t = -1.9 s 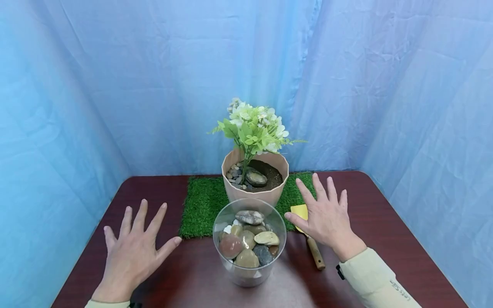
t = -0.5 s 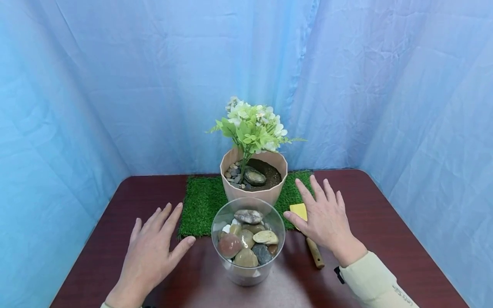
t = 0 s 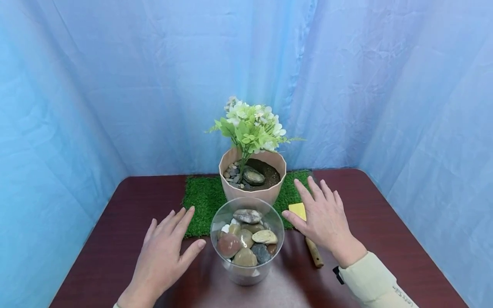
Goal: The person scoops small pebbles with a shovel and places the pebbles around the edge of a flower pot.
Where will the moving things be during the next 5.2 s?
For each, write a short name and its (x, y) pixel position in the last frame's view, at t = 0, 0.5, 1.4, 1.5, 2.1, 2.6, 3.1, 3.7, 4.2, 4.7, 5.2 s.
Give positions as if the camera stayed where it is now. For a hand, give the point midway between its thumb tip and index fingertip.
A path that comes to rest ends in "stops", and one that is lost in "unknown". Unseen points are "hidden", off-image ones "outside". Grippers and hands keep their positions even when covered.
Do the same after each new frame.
yellow shovel with wooden handle: (303, 229) (303, 229) (303, 229) (303, 229) (303, 229) (303, 229) (292, 230) (293, 231) (290, 226) (287, 219) hidden
left hand: (201, 223) (216, 227) (227, 255) (228, 255) (233, 257) stops
right hand: (291, 196) (289, 201) (288, 209) (288, 210) (292, 214) (305, 231) (309, 246) (314, 242) (317, 232) (325, 213) (302, 226)

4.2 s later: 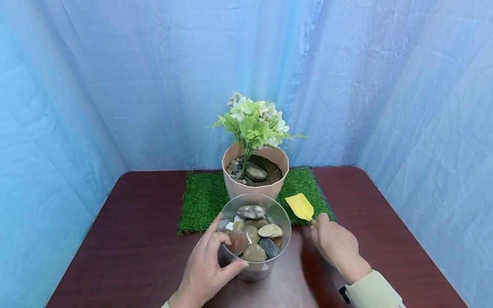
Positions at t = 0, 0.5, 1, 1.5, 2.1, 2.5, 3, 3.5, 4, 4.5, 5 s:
yellow shovel with wooden handle: (308, 217) (321, 200) (301, 213) (298, 229) (296, 233) (289, 232) (282, 231) (277, 229) (273, 226) (270, 226) (270, 228)
right hand: (319, 228) (328, 209) (307, 221) (302, 232) (299, 233) (295, 232) (289, 231) (283, 230) (281, 227) (275, 231) (273, 231)

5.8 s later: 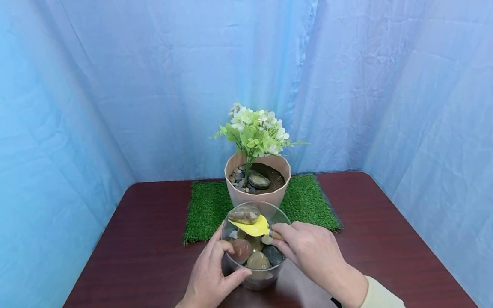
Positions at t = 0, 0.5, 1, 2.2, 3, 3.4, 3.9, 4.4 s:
yellow shovel with wooden handle: (265, 229) (267, 221) (276, 196) (282, 178) (278, 174) stops
gray mottled oblong pebble: (243, 216) (245, 206) (258, 182) (267, 166) (264, 164) stops
right hand: (274, 235) (277, 227) (286, 202) (288, 183) (284, 177) stops

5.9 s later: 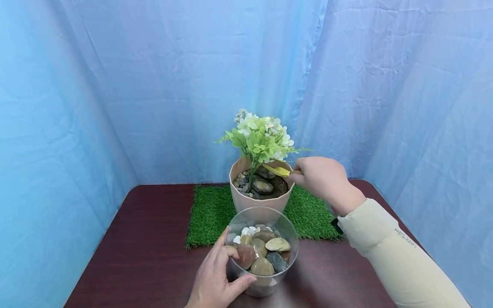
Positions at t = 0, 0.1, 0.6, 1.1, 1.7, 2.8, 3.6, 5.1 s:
yellow shovel with wooden handle: (287, 174) (290, 174) (300, 180) (299, 199) (290, 223) (276, 240) (271, 243) (267, 240)
reddish-brown smooth pebble: (245, 256) (245, 256) (245, 256) (245, 256) (245, 256) (245, 256) (242, 253) (242, 243)
right hand: (295, 179) (297, 177) (309, 184) (310, 205) (301, 227) (290, 241) (284, 245) (274, 243)

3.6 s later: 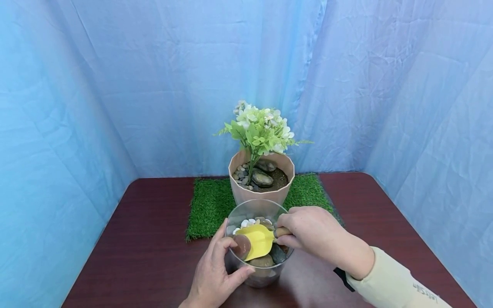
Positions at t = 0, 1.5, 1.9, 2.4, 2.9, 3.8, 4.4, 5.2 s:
yellow shovel with wooden handle: (270, 237) (266, 234) (267, 232) (269, 227) (273, 220) (281, 196) (284, 185) (283, 178)
reddish-brown smooth pebble: (241, 246) (242, 237) (242, 233) (244, 227) (247, 217) (260, 187) (268, 176) (272, 168)
right hand: (284, 239) (274, 237) (275, 234) (278, 230) (282, 223) (289, 200) (289, 191) (288, 182)

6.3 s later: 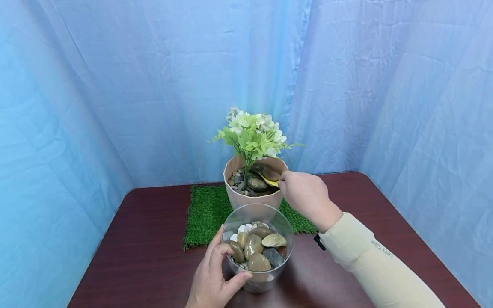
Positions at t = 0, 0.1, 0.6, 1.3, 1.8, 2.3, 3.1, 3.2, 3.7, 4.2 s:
yellow shovel with wooden handle: (275, 183) (275, 183) (274, 183) (274, 183) (276, 182) (280, 183) (282, 211) (282, 213) (285, 222) (284, 225)
right hand: (285, 186) (286, 187) (285, 184) (285, 184) (287, 183) (287, 185) (295, 216) (295, 218) (296, 222) (299, 224)

